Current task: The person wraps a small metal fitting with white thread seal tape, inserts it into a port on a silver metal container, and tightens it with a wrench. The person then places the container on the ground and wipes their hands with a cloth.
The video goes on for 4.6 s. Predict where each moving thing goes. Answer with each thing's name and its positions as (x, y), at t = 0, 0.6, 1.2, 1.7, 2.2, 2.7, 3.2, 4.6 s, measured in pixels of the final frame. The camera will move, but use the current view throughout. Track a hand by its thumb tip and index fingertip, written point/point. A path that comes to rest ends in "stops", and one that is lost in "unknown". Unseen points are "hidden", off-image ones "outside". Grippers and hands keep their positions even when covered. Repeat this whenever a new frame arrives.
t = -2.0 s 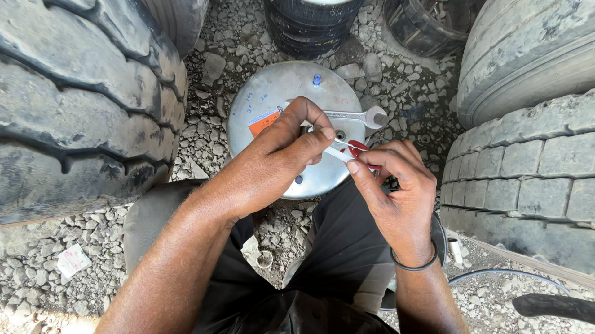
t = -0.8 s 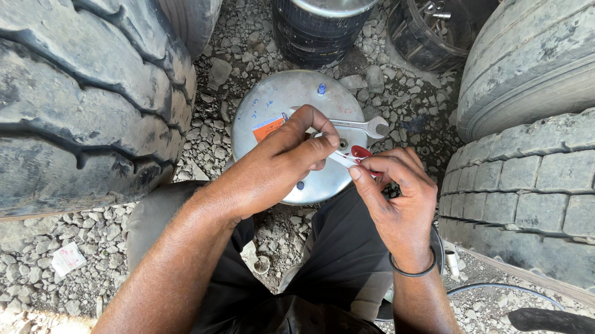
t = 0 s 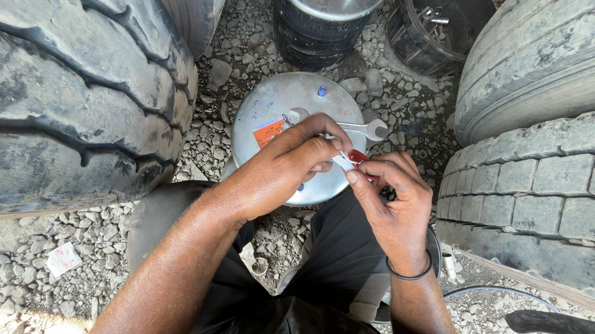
small threaded metal fitting: (330, 146) (338, 157) (330, 137) (334, 145) (343, 148) (338, 147) (334, 145) (333, 146)
left hand: (334, 143)/(346, 152) (339, 133)/(356, 159) (338, 133)/(344, 144) (329, 123)/(340, 154) (339, 126)/(348, 155) (330, 114)/(350, 155) (334, 118)/(341, 150) (339, 121)/(337, 147)

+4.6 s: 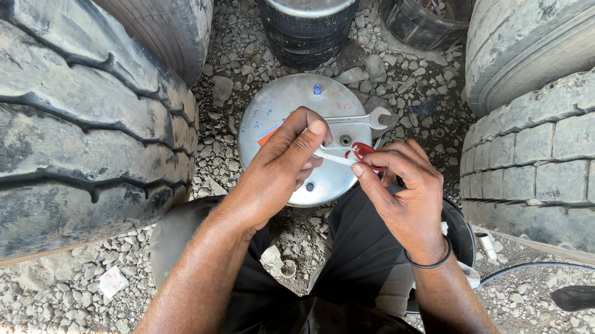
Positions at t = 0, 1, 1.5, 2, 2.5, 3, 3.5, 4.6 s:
small threaded metal fitting: (319, 147) (320, 144) (327, 146) (328, 156) (321, 145) (314, 144) (312, 135) hidden
red spool of white thread seal tape: (364, 154) (367, 155) (362, 155) (352, 156) (348, 154) (330, 166) hidden (302, 171)
left hand: (319, 123)/(325, 146) (314, 124)/(330, 149) (318, 129)/(329, 141) (320, 130)/(343, 143) (325, 136)/(335, 145) (302, 118)/(335, 144) (325, 138)/(324, 145) (302, 93)/(309, 115)
right hand: (356, 167)/(364, 163) (360, 167)/(368, 163) (353, 168)/(364, 166) (346, 166)/(357, 167) (344, 163)/(353, 163) (335, 168)/(338, 169) (336, 163)/(340, 166) (310, 185)/(311, 182)

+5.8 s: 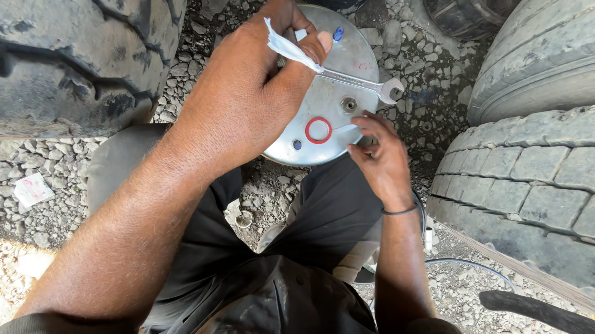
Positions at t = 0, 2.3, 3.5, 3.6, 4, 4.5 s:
small threaded metal fitting: (299, 36) hidden (354, 107) (363, 110) (349, 86) (337, 55)
left hand: (320, 43)/(307, 47) (340, 49)/(352, 33) (351, 89)/(367, 84) (352, 96)/(354, 88) (341, 79)/(343, 66) (333, 70)/(341, 38)

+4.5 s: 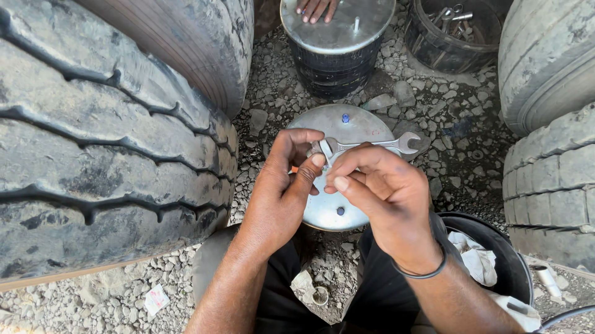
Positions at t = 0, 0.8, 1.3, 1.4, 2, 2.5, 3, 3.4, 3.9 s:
small threaded metal fitting: (322, 149) (321, 148) (332, 157) (336, 161) (334, 165) (328, 154) (338, 163) (330, 155) (331, 157)
left hand: (321, 159)/(322, 139) (324, 165)/(319, 133) (325, 170)/(334, 147) (330, 173)/(340, 150) (336, 179)/(338, 152) (329, 168)/(329, 142) (328, 167)/(340, 152) (314, 154)/(336, 150) (320, 156)/(338, 152)
right hand: (338, 180)/(340, 167) (334, 180)/(331, 168) (352, 175)/(351, 169) (352, 172)/(352, 166) (352, 161)/(354, 153) (355, 169)/(355, 164) (340, 174)/(340, 152) (342, 177)/(351, 139) (347, 170)/(347, 161)

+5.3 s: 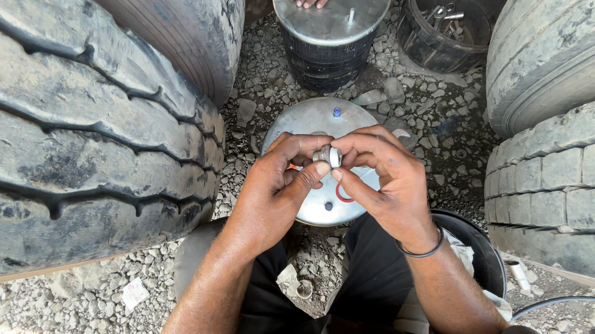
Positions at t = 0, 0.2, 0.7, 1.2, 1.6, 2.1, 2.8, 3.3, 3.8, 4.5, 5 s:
small threaded metal fitting: (329, 157) (331, 161) (328, 172) (326, 162) (329, 163) (328, 162) (330, 162) (329, 164) (349, 53) hidden hidden
left hand: (327, 170)/(331, 147) (325, 171)/(333, 152) (315, 161)/(338, 161) (309, 154)/(334, 153) (308, 153)/(335, 158) (325, 169)/(331, 157) (324, 170)/(331, 151) (321, 170)/(327, 153) (311, 152)/(300, 136) (300, 159)/(282, 136) (253, 128)/(282, 126)
right hand: (336, 174)/(338, 144) (335, 176)/(337, 149) (328, 186)/(331, 163) (329, 175)/(336, 163) (337, 186)/(344, 167) (332, 169)/(337, 155) (332, 176)/(345, 133) (330, 176)/(335, 150) (360, 57)/(361, 43) (336, 18)/(339, 7) (357, 84)/(358, 64)

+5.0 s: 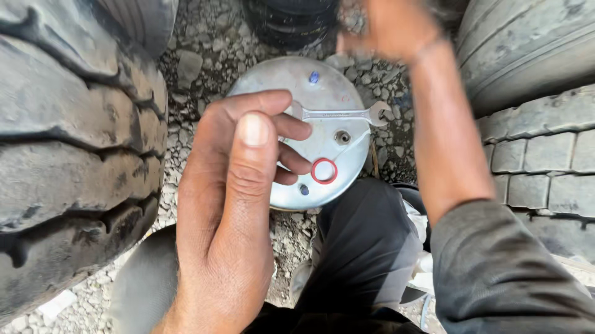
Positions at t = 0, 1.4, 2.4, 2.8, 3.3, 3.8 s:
red spool of white thread seal tape: (324, 171) (411, 235) (392, 232) stops
silver open-ended wrench: (338, 114) (338, 114) (401, 165) (380, 172) (320, 194) (384, 179)
left hand: (246, 111)/(284, 103) (336, 110)/(327, 121) (290, 124)/(283, 126) (271, 80)/(241, 59) (304, 85)/(282, 53) (308, 92)/(279, 51)
right hand: (342, 42)/(344, 16) (429, 221)/(426, 215) (403, 177)/(422, 176) (384, 185)/(396, 181) (309, 234)/(309, 225) (387, 197)/(391, 196)

